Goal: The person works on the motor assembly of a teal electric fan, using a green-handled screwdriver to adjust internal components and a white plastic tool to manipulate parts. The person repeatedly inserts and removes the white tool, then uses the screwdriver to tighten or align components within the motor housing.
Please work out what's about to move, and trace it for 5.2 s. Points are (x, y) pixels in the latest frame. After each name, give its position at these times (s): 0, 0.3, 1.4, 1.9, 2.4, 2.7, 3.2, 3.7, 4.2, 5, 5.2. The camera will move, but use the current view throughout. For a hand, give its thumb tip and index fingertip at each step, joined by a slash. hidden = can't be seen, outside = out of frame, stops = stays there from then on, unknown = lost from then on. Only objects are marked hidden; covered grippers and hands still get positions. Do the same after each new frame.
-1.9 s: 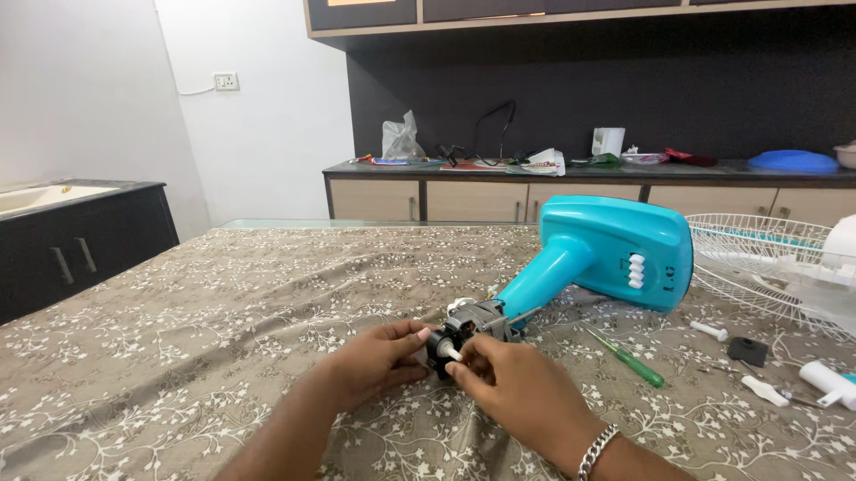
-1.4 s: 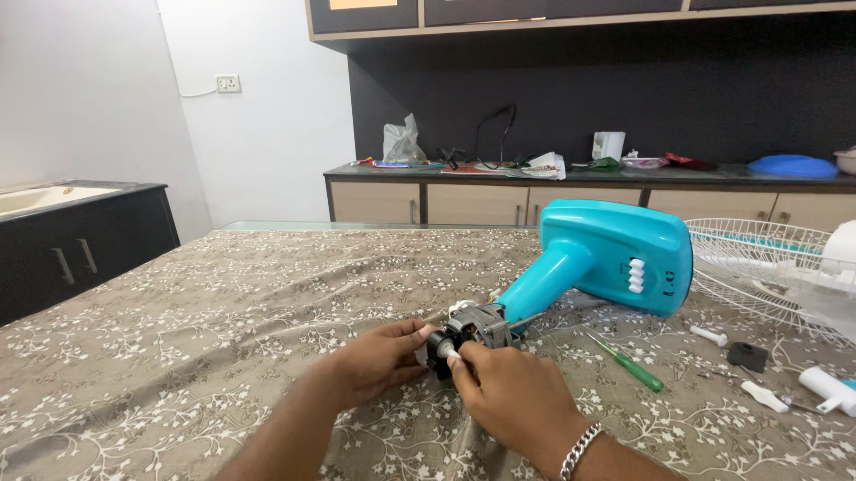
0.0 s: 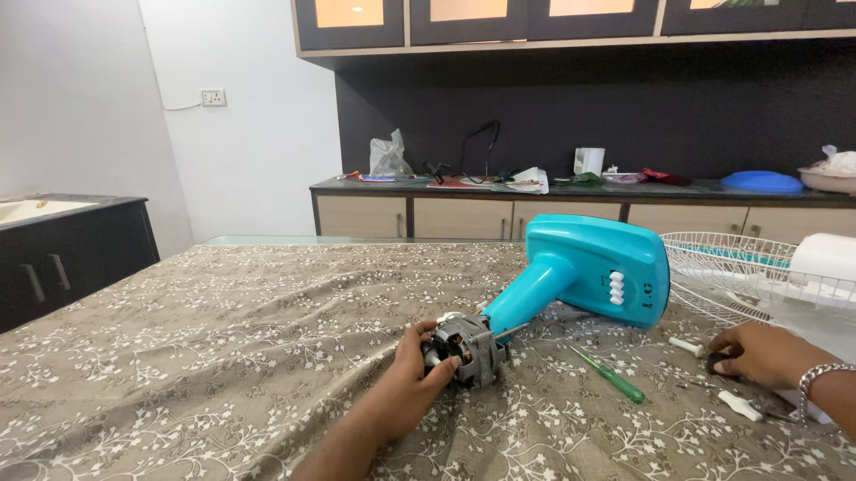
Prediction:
white plastic knob pin: (686, 346) (686, 346) (608, 325) (458, 377) (450, 379) (453, 377) (458, 374) (443, 374) (465, 362) (452, 378) (450, 377)
left hand: (454, 359)/(432, 326) (447, 378)/(407, 344) (430, 384)/(408, 355) (439, 381)/(406, 355) (438, 381)/(408, 358) (441, 382)/(409, 357) (433, 379)/(411, 358) (436, 386)/(412, 364) (431, 378)/(410, 359) (438, 384)/(414, 356) (429, 373)/(412, 332)
right hand: (718, 372)/(716, 354) (713, 354)/(713, 344) (598, 332)/(603, 340) (435, 376)/(460, 382) (434, 383)/(450, 387) (440, 377)/(455, 389) (447, 376)/(450, 378) (443, 378)/(458, 385) (464, 374)/(459, 347) (447, 383)/(459, 375) (447, 379)/(466, 384)

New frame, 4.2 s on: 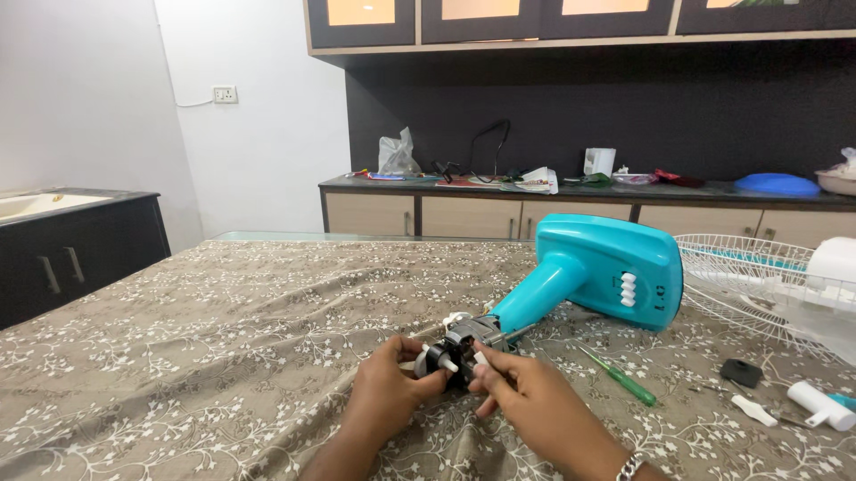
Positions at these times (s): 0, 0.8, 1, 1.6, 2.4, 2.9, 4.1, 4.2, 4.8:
white plastic knob pin: (481, 359) (472, 375) (470, 374) (464, 370) (472, 379) (466, 375) (473, 380) stops
left hand: (442, 376)/(421, 356) (450, 381)/(425, 353) (441, 370)/(424, 329) (440, 364)/(439, 342) (457, 384)/(464, 358) (456, 381)/(456, 363) (460, 382)/(467, 362) (460, 384)/(469, 361) (462, 382)/(462, 361)
right hand: (477, 372)/(471, 345) (460, 380)/(472, 373) (460, 376)/(479, 382) (464, 374)/(483, 380) (468, 402)/(471, 362) (473, 404)/(465, 387) (462, 412)/(473, 366) (462, 409)/(471, 382) (459, 400)/(478, 357)

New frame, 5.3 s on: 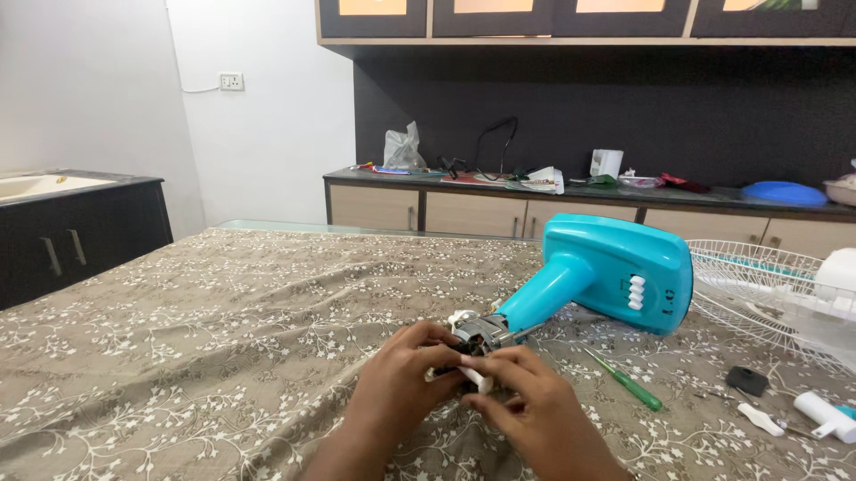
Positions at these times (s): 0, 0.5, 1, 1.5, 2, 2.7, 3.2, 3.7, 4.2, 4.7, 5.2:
left hand: (465, 377)/(465, 359) (463, 378)/(465, 360) (464, 378)/(468, 355) (460, 375)/(465, 353) (460, 379)/(463, 353) (460, 377)/(462, 354) (460, 379)/(459, 360) (460, 378)/(463, 356) (430, 342)/(437, 324) (433, 340)/(439, 343) (434, 340)/(438, 347)
right hand: (463, 401)/(460, 360) (473, 393)/(472, 371) (476, 403)/(472, 377) (479, 399)/(474, 376) (477, 404)/(475, 386) (476, 388)/(485, 372) (474, 394)/(481, 374) (480, 398)/(477, 380) (471, 405)/(481, 365) (474, 396)/(488, 363) (474, 390)/(488, 378)

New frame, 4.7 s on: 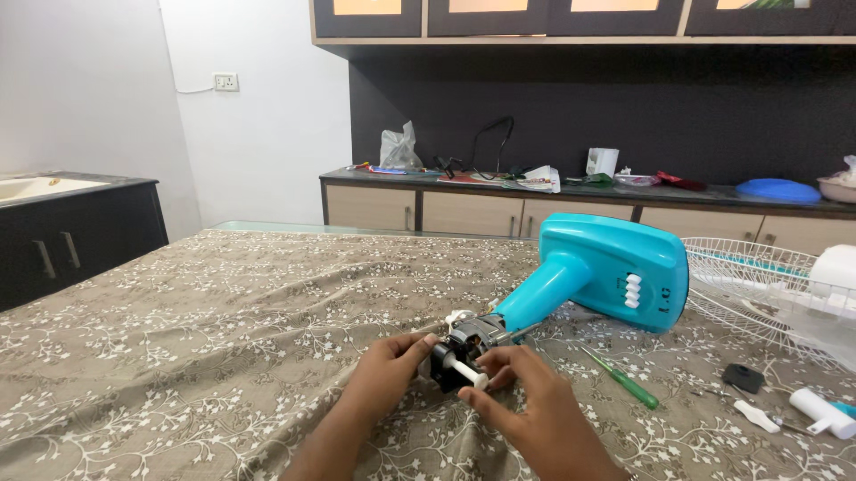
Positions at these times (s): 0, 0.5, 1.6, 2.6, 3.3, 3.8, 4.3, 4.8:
right hand: (472, 397)/(486, 364) (472, 391)/(486, 379) (483, 402)/(465, 378) (473, 399)/(477, 373) stops

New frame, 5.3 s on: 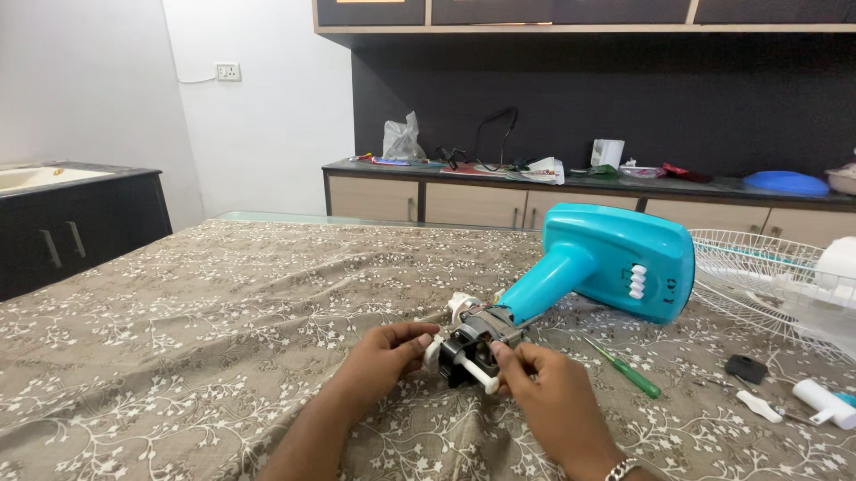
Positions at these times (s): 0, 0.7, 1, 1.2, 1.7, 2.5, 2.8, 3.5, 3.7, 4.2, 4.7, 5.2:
white plastic knob pin: (480, 374) (471, 364) (473, 365) (474, 366) (471, 366) (463, 356) (470, 361) (471, 364) (471, 364) (470, 335) (459, 345) (458, 354)
left hand: (427, 339)/(439, 332) (431, 337)/(437, 337) (435, 333)/(445, 335) (433, 335)/(439, 332) (431, 338)/(444, 336) (428, 340)/(439, 336) (425, 339)/(437, 335) (481, 384)/(444, 326) (475, 394)/(447, 329) (460, 369)/(443, 325) (457, 364)/(443, 316) (468, 387)/(447, 310)
right hand: (491, 348)/(501, 384) (473, 379)/(482, 370) (466, 375)/(490, 384) (467, 382)/(485, 373) (471, 392)/(485, 374) (461, 355)/(468, 391) (469, 376)/(495, 380) (518, 414)/(530, 398) (514, 401)/(535, 397) (474, 332)/(465, 360) (461, 357)/(486, 374) (493, 347)/(504, 369)

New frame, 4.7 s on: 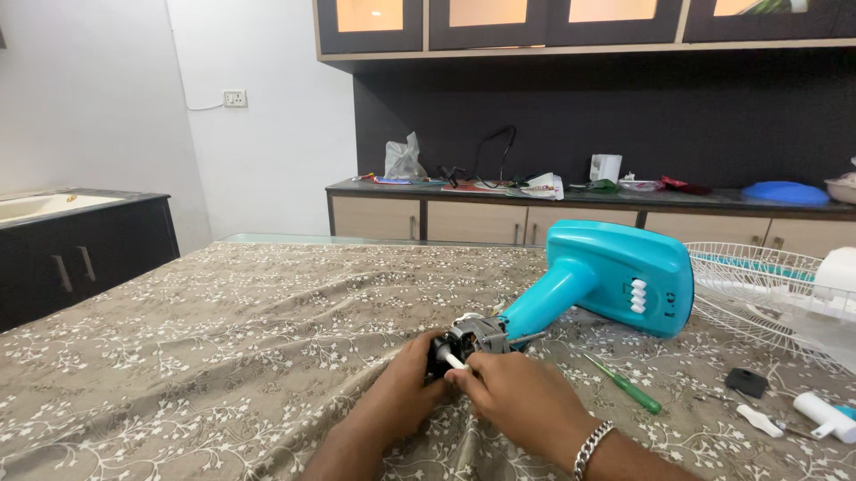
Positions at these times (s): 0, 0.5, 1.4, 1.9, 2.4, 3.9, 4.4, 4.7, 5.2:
white plastic knob pin: (456, 363) (455, 373) (464, 370) (467, 373) (473, 372) (469, 371) (471, 382) (472, 374) (478, 381)
left hand: (455, 383)/(441, 335) (466, 405)/(445, 329) (451, 372)/(453, 357) (454, 374)/(456, 361) (449, 375)/(444, 341) (451, 384)/(441, 350) (447, 345)/(433, 374) (445, 343)/(442, 367) (444, 340)/(448, 366)
right hand: (458, 376)/(483, 393) (489, 365)/(501, 388) (472, 390)/(467, 368) (472, 395)/(473, 371) (471, 392)/(485, 375) (476, 372)/(488, 405) (469, 384)/(490, 391) (471, 370)/(481, 405) (465, 407)/(493, 366)

